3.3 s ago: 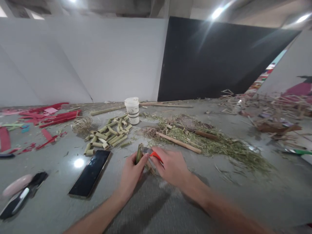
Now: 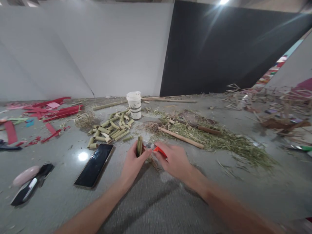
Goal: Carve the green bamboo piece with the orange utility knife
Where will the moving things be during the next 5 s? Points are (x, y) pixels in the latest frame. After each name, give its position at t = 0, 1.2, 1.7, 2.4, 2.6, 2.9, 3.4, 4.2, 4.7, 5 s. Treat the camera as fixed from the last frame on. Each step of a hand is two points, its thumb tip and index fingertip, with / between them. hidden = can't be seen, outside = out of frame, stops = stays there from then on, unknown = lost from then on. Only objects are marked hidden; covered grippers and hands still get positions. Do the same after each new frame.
left hand: (150, 148)/(144, 152) (154, 149)/(148, 152) (153, 149)/(147, 152) (153, 149)/(146, 155) (152, 149)/(146, 155) (151, 148)/(144, 156) (151, 148)/(145, 156) (151, 147)/(143, 160) (151, 149)/(146, 153) (149, 153)/(147, 152)
right hand: (156, 151)/(154, 151) (155, 153)/(157, 156) (155, 153)/(157, 153) (155, 153)/(156, 151) (156, 153)/(156, 151) (155, 152)/(156, 152) (155, 152)/(157, 152) (155, 149)/(156, 149) (157, 147)/(157, 149) (153, 153)/(156, 157)

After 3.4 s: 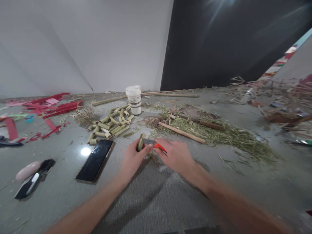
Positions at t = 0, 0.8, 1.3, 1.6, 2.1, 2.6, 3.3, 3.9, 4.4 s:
orange utility knife: (156, 146) (158, 142) (160, 140) (157, 146) stops
left hand: (152, 143)/(145, 151) (151, 142)/(144, 155) (151, 144)/(146, 148) (149, 148)/(148, 147) (149, 149)/(147, 146) (150, 146)/(148, 142) (152, 144)/(151, 142) (151, 142)/(144, 151) (155, 145)/(153, 141)

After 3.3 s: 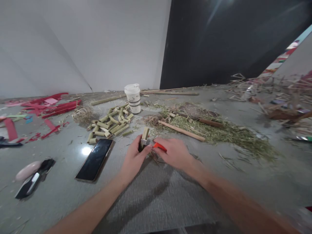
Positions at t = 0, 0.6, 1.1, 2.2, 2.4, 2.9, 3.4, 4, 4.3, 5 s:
left hand: (151, 143)/(150, 140) (150, 141)/(144, 149) (154, 143)/(152, 140) (153, 143)/(146, 149) (151, 140)/(144, 151) (153, 143)/(146, 144) (155, 143)/(150, 146) (154, 142)/(145, 151) (154, 141)/(145, 152) (155, 144)/(146, 149)
right hand: (154, 147)/(157, 150) (154, 145)/(157, 147) (155, 147)/(156, 149) (155, 146)/(158, 148) (157, 142)/(159, 142) (154, 146)/(156, 146) (154, 148)/(156, 149) (155, 146)/(155, 145) (155, 146)/(155, 145) (154, 148)/(154, 148)

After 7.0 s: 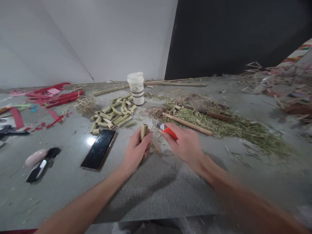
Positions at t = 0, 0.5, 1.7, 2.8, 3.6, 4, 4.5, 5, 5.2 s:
orange utility knife: (167, 130) (163, 134) (161, 138) stops
left hand: (153, 132)/(147, 139) (153, 131)/(149, 138) (158, 135)/(150, 141) (158, 136)/(148, 143) (157, 136)/(145, 145) (158, 136)/(149, 144) (157, 135)/(146, 145) stops
right hand: (162, 132)/(162, 129) (159, 136)/(160, 135) (160, 140)/(160, 141) (160, 138)/(158, 136) (160, 140)/(160, 138) (160, 140)/(159, 139) (160, 139)/(159, 138) (160, 140)/(160, 138) (160, 141)/(160, 141)

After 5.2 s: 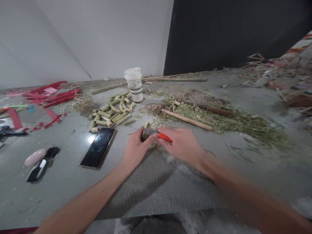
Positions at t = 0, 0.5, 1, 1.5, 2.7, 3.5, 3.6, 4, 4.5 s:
green bamboo piece: (144, 135) (144, 135) (144, 135) (144, 133) (142, 140) (145, 140) (146, 140) (147, 140) (147, 135)
orange utility knife: (161, 135) (160, 135) (160, 135) (163, 131) (165, 129) (164, 130) (164, 130) (162, 134) (162, 135)
left hand: (156, 133)/(146, 142) (156, 131)/(145, 144) (156, 131)/(145, 143) (155, 129)/(147, 142) (138, 123)/(147, 123) (144, 125)/(148, 124) (147, 127)/(149, 126) (156, 135)/(156, 123) (156, 132)/(155, 130)
right hand: (159, 138)/(160, 137) (160, 136)/(159, 135) (159, 137)/(159, 136) (160, 133)/(160, 132) (160, 130)/(161, 131) (159, 132)/(161, 134) (159, 132)/(161, 134) (157, 136)/(160, 137) (158, 137)/(159, 136)

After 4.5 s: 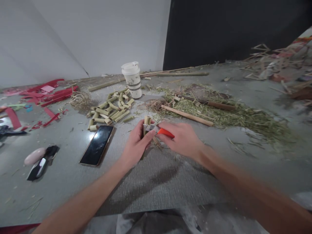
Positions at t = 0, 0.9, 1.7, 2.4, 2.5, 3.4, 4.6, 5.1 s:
green bamboo piece: (146, 131) (140, 130) (144, 133) (143, 131) (143, 131) (144, 133) (147, 135) (141, 137)
orange utility knife: (161, 131) (163, 127) (160, 132) (159, 131) (159, 131) (161, 131) (170, 118) (165, 123)
left hand: (155, 128)/(154, 127) (153, 126)/(145, 135) (157, 129)/(151, 132) (155, 128)/(147, 136) (155, 127)/(146, 137) (158, 129)/(147, 137) (148, 123)/(147, 121) (142, 125)/(146, 123)
right hand: (158, 133)/(159, 133) (158, 129)/(160, 127) (157, 135)/(160, 136) (158, 132)/(160, 131) (157, 133)/(160, 131) (157, 133)/(157, 130) (164, 119)/(164, 121) (166, 125)/(162, 126)

